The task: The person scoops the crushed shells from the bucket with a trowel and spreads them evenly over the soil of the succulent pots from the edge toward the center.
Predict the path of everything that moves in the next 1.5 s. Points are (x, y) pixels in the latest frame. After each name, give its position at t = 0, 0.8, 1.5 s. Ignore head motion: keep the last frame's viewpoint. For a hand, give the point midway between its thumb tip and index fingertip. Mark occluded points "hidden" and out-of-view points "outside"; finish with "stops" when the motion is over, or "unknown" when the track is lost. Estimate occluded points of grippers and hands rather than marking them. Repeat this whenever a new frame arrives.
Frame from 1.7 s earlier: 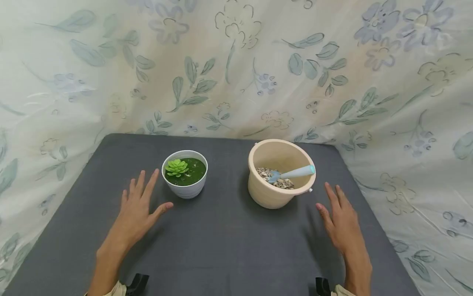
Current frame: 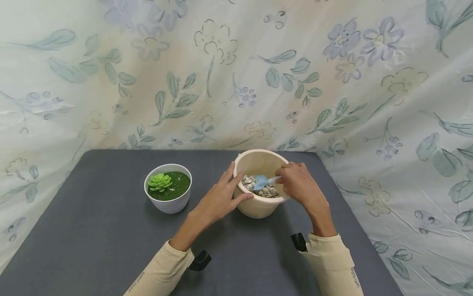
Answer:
left hand: (250, 184) (249, 182) (231, 178)
right hand: (277, 181) (284, 178) (296, 175)

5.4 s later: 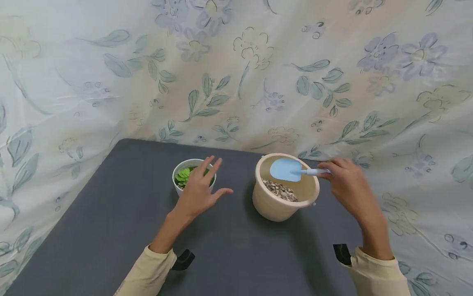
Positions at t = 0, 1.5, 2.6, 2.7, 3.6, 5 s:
light blue trowel: (299, 171) (285, 183) (301, 178) (298, 177) (254, 179) (213, 183)
left hand: (227, 176) (271, 188) (261, 182) (256, 181) (216, 178) (187, 182)
right hand: (320, 173) (301, 183) (325, 179) (322, 179) (276, 178) (230, 180)

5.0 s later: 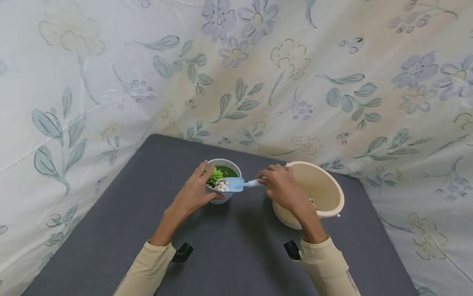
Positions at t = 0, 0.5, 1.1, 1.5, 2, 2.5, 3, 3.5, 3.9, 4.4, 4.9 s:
light blue trowel: (242, 184) (239, 180) (252, 174) (263, 173) (312, 179) (336, 193) (314, 190) (306, 190) (310, 192) (312, 189) (320, 188)
left hand: (216, 180) (217, 178) (216, 179) (220, 178) (215, 174) (240, 176) (296, 192) (297, 193) (295, 188) stops
right hand: (259, 183) (258, 174) (268, 165) (285, 168) (338, 179) (356, 192) (330, 188) (321, 192) (327, 191) (333, 189) (344, 191)

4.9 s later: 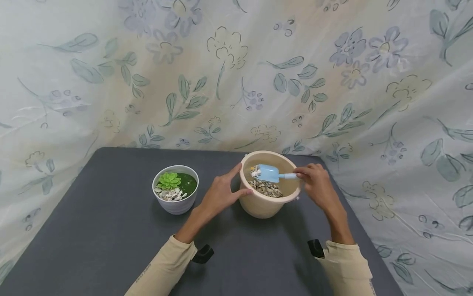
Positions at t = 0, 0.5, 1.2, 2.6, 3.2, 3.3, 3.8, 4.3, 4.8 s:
light blue trowel: (277, 175) (273, 172) (231, 174) (195, 174) (254, 166) (263, 168) (291, 173) (276, 176) (269, 183)
left hand: (248, 177) (239, 177) (194, 183) (169, 183) (165, 183) (166, 184) (201, 179) (256, 186) (256, 187)
right hand: (298, 175) (294, 171) (253, 170) (209, 165) (276, 162) (286, 165) (312, 170) (290, 173) (282, 177)

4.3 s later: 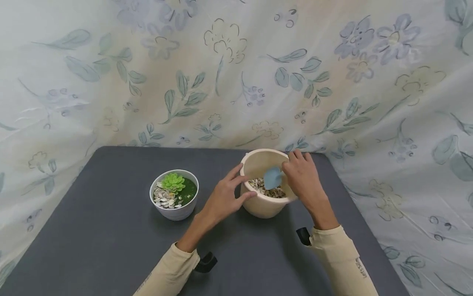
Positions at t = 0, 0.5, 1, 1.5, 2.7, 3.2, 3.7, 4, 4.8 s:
light blue trowel: (277, 175) (269, 182) (267, 183) (271, 182) (288, 174) (277, 176) (252, 180) (235, 182) (208, 184)
left hand: (255, 186) (255, 187) (255, 188) (255, 187) (251, 182) (237, 182) (215, 186) (200, 186) (179, 189)
right hand: (291, 172) (283, 177) (281, 180) (286, 177) (312, 173) (301, 175) (276, 175) (258, 176) (230, 176)

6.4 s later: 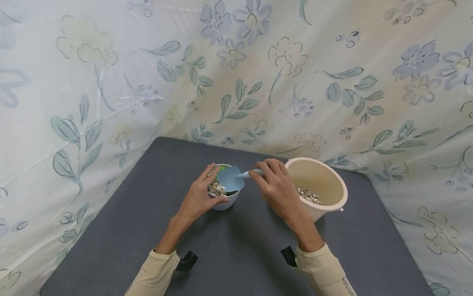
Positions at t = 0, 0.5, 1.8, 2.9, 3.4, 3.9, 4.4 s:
light blue trowel: (240, 176) (249, 172) (327, 182) (307, 190) (312, 188) (324, 185) (332, 185)
left hand: (224, 183) (221, 182) (298, 187) (298, 191) (297, 189) (297, 190) (292, 185)
right hand: (256, 173) (267, 171) (342, 178) (317, 190) (327, 187) (345, 187) (355, 187)

